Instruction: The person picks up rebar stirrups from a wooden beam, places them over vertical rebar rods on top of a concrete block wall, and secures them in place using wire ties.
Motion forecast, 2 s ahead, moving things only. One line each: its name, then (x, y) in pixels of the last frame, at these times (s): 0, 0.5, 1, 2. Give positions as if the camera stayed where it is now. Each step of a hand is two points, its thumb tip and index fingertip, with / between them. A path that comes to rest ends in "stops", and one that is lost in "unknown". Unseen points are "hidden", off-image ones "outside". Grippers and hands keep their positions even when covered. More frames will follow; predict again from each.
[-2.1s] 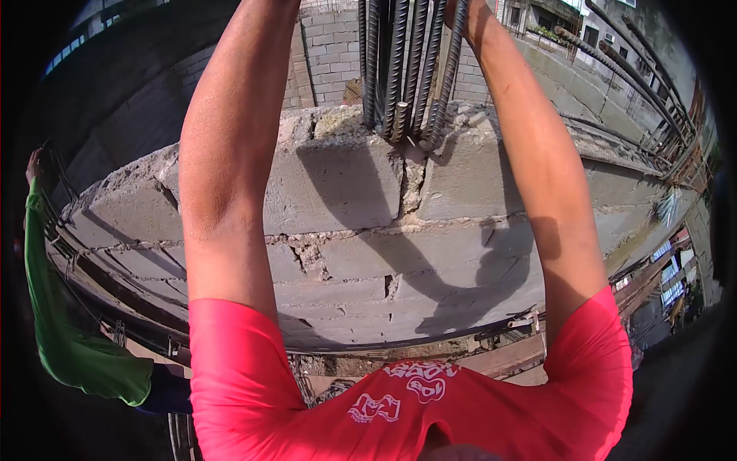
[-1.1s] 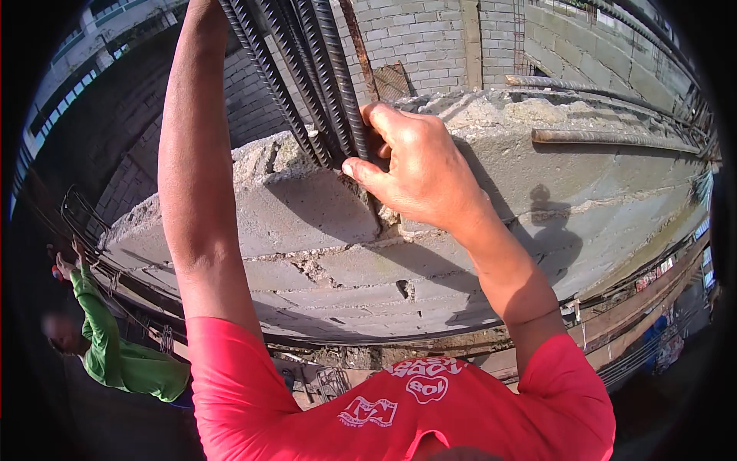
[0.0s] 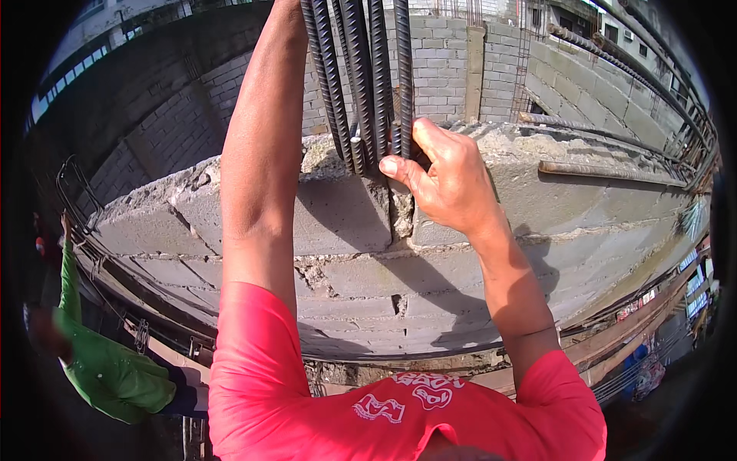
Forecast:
bundle of rectangular rebar stirrups: (363, 58) (366, 93) (362, 94) (373, 91)
right hand: (385, 161)/(420, 152) (387, 172)/(418, 145) (397, 172)/(409, 146) (371, 188)/(393, 117)

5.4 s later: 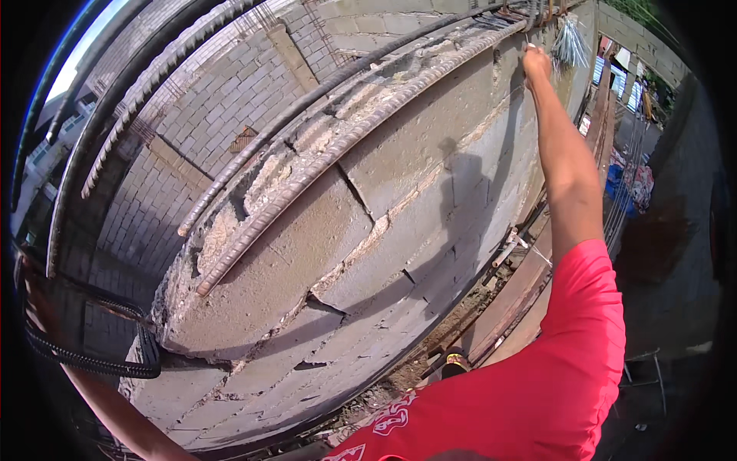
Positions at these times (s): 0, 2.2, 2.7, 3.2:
bundle of rectangular rebar stirrups: (81, 332) hidden hidden (92, 297)

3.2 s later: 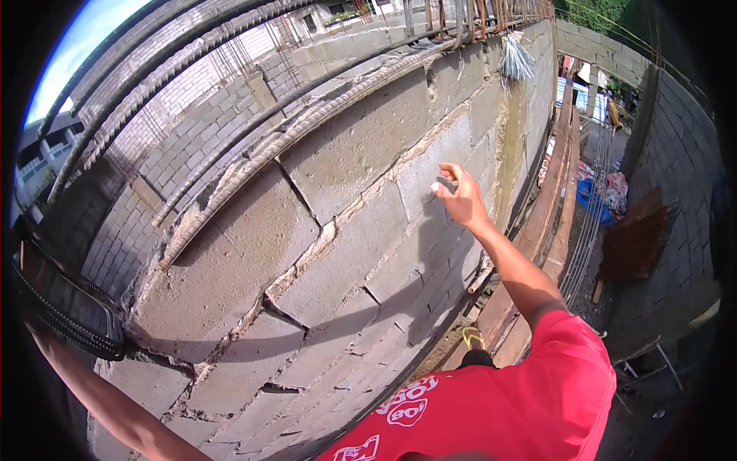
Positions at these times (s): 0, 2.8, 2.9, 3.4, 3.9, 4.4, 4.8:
bundle of rectangular rebar stirrups: (63, 309) (90, 341) (96, 340) (72, 309) (58, 295) (59, 300) (59, 302)
thin silver tie wire: hidden hidden hidden hidden hidden (56, 295) (35, 287)
right hand: (432, 187)/(439, 167) (487, 73)/(488, 69) (458, 106)/(457, 101) outside outside unknown

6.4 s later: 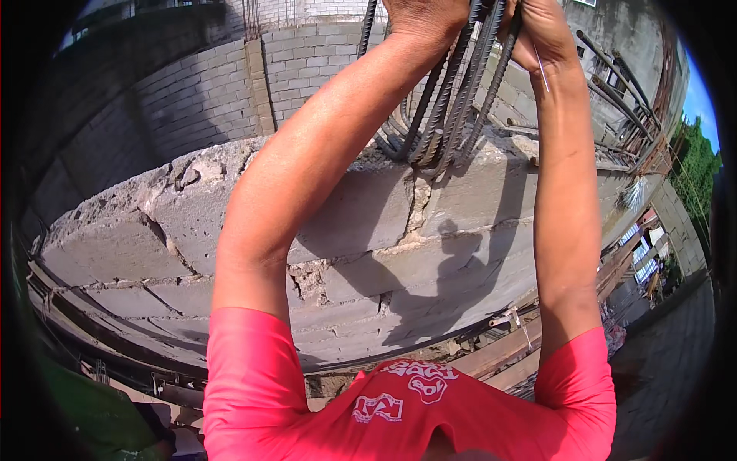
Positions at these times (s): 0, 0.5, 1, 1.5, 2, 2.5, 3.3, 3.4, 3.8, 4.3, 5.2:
bundle of rectangular rebar stirrups: (451, 69) (439, 56) (452, 51) (451, 52) (448, 50) (446, 51) (440, 50) (440, 52) (443, 61) (438, 58) (441, 55)
thin silver tie wire: (538, 60) (527, 43) (519, 31) (525, 30) (514, 28) (514, 28) (486, 14) (486, 18) (518, 33) (508, 27) (483, 8)
left hand: outside (429, 3)/outside outside/(435, 1) outside outside outside outside outside outside outside outside

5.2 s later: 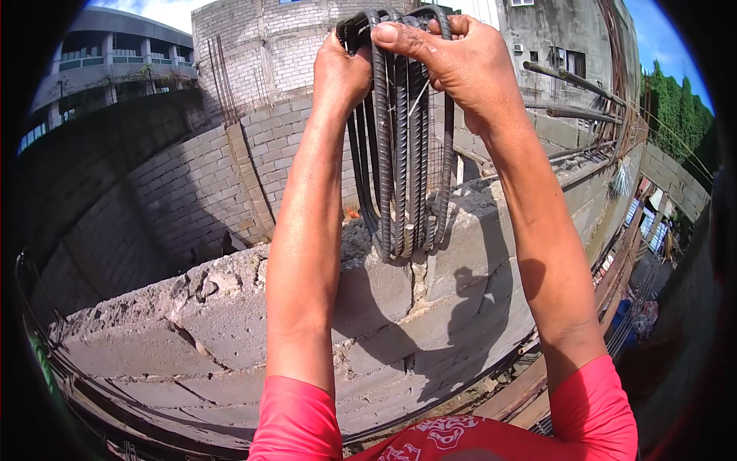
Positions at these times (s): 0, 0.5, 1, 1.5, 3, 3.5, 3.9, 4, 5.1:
bundle of rectangular rebar stirrups: (401, 136) (402, 132) (396, 134) (401, 130) (364, 129) (359, 132) (366, 130) (380, 127) (389, 123)
thin silver tie wire: (424, 90) hidden hidden hidden (408, 54) (410, 20) hidden hidden (353, 64)
left hand: (365, 35)/(369, 36) (374, 39)/(370, 27) (333, 19)/(351, 2) outside (348, 5)/(363, 3) (350, 13)/(346, 6) outside/(362, 0) outside/(368, 7) outside
right hand: (384, 37)/(419, 43) (358, 11)/(392, 13) outside/(364, 5) outside (395, 29)/(384, 35) outside outside/(383, 11) (403, 16)/(387, 19) (411, 35)/(413, 41)

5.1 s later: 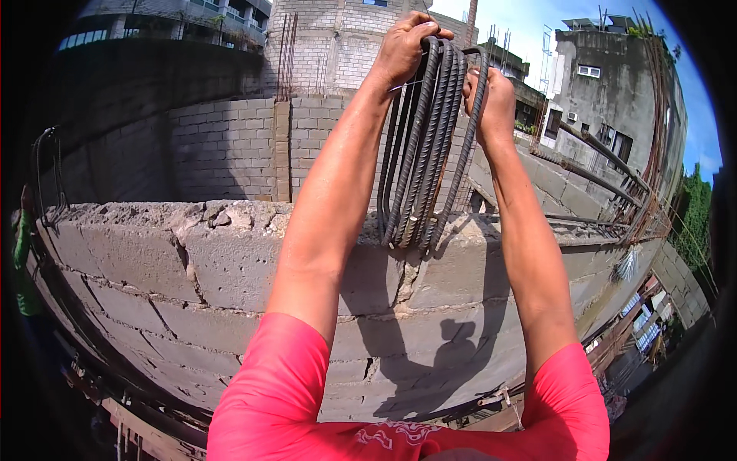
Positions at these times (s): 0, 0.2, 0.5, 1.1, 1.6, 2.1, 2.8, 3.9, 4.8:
bundle of rectangular rebar stirrups: (428, 141) (432, 140) (433, 142) (441, 140) (431, 143) (416, 142) (420, 144) (397, 135) (406, 140)
thin silver tie wire: (415, 81) (420, 71) (417, 73) (437, 73) (413, 26) (409, 32) (403, 40) (394, 34) (402, 28)
left hand: (433, 22)/(441, 25) (428, 18)/(437, 23) (429, 17)/(436, 23) (426, 13)/(435, 18) (404, 28)/(423, 39) (409, 23)/(423, 20) outside/(428, 28) (406, 26)/(415, 16) (400, 35)/(403, 14)
right hand: (471, 72)/(471, 77) (472, 71)/(473, 75) (462, 74)/(474, 78) (485, 65)/(479, 59) (466, 63)/(465, 68) (469, 37)/(465, 40) (464, 26)/(457, 25) (459, 55)/(446, 56) (452, 49)/(444, 43)

